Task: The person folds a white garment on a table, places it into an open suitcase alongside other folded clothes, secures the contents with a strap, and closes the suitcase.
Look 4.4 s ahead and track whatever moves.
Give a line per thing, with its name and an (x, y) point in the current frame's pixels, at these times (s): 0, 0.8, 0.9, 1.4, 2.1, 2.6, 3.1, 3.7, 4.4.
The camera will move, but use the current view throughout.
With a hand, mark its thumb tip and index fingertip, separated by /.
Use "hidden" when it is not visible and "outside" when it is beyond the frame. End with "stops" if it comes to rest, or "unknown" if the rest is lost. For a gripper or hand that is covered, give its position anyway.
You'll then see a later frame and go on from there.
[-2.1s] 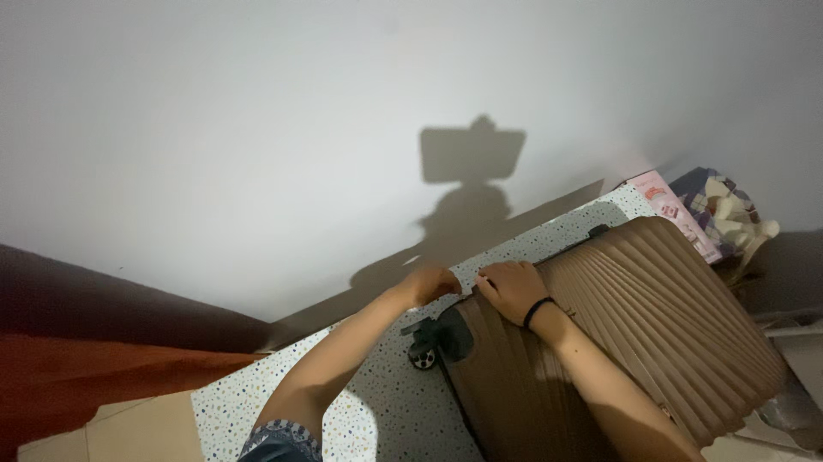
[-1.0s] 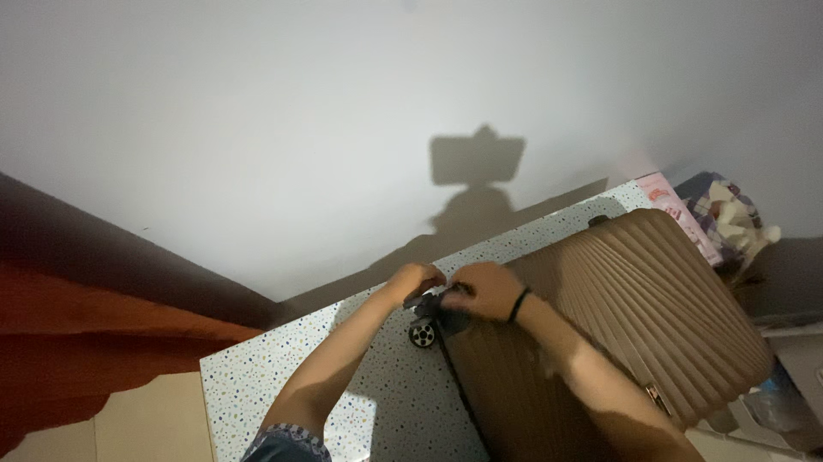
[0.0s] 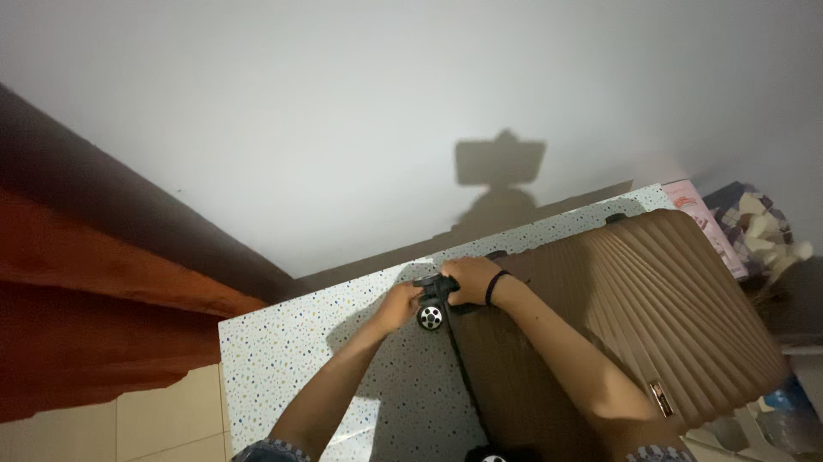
brown hard-shell suitcase: (607, 336) (598, 308) (595, 307) (594, 311) (598, 314) (583, 308) (559, 291) (527, 268) (512, 251)
left hand: (419, 296)/(422, 291) (424, 282)/(431, 277) (426, 281)/(429, 278) (420, 289)/(428, 281) (430, 317)/(438, 312) (426, 340)/(430, 336) (417, 349)/(422, 345) (404, 348)/(407, 343) (404, 349)/(406, 349)
right hand: (453, 299)/(450, 278) (446, 270)/(453, 234) (443, 270)/(450, 235) (440, 267)/(442, 247) (444, 267)/(445, 251) (438, 278)/(438, 250) (448, 310)/(445, 283) (455, 323)/(449, 294) (463, 329)/(457, 302)

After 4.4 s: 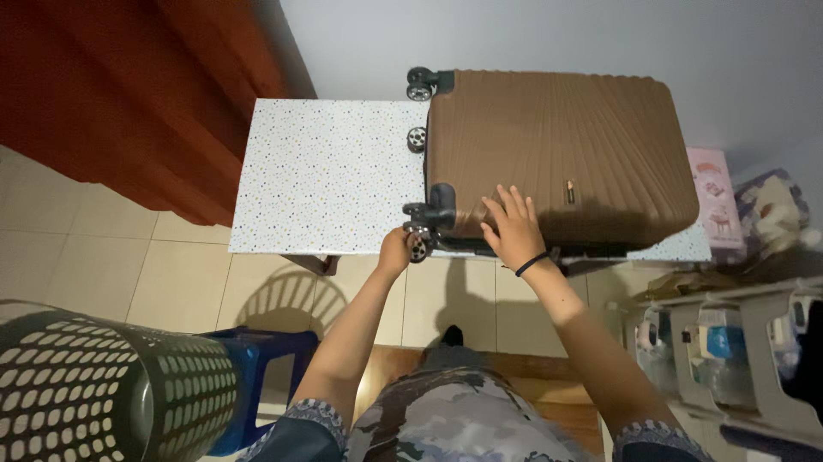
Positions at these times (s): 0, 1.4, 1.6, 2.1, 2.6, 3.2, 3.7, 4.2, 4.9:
brown hard-shell suitcase: (556, 164) (536, 155) (538, 155) (530, 152) (538, 152) (545, 158) (546, 159) (546, 157) (545, 177)
left hand: (414, 237)/(416, 236) (415, 239)/(421, 233) (422, 240)/(423, 232) (430, 246)/(432, 234) (468, 243)/(471, 237) (511, 251)/(511, 246) (525, 254)/(527, 247) (526, 258)/(526, 248) (532, 297)/(526, 288)
right hand: (484, 227)/(486, 200) (528, 259)/(536, 248) (532, 256)/(540, 245) (537, 251)/(544, 235) (541, 253)/(546, 234) (549, 268)/(544, 248) (550, 267)/(541, 247) (550, 275)/(543, 253) (564, 302)/(561, 277)

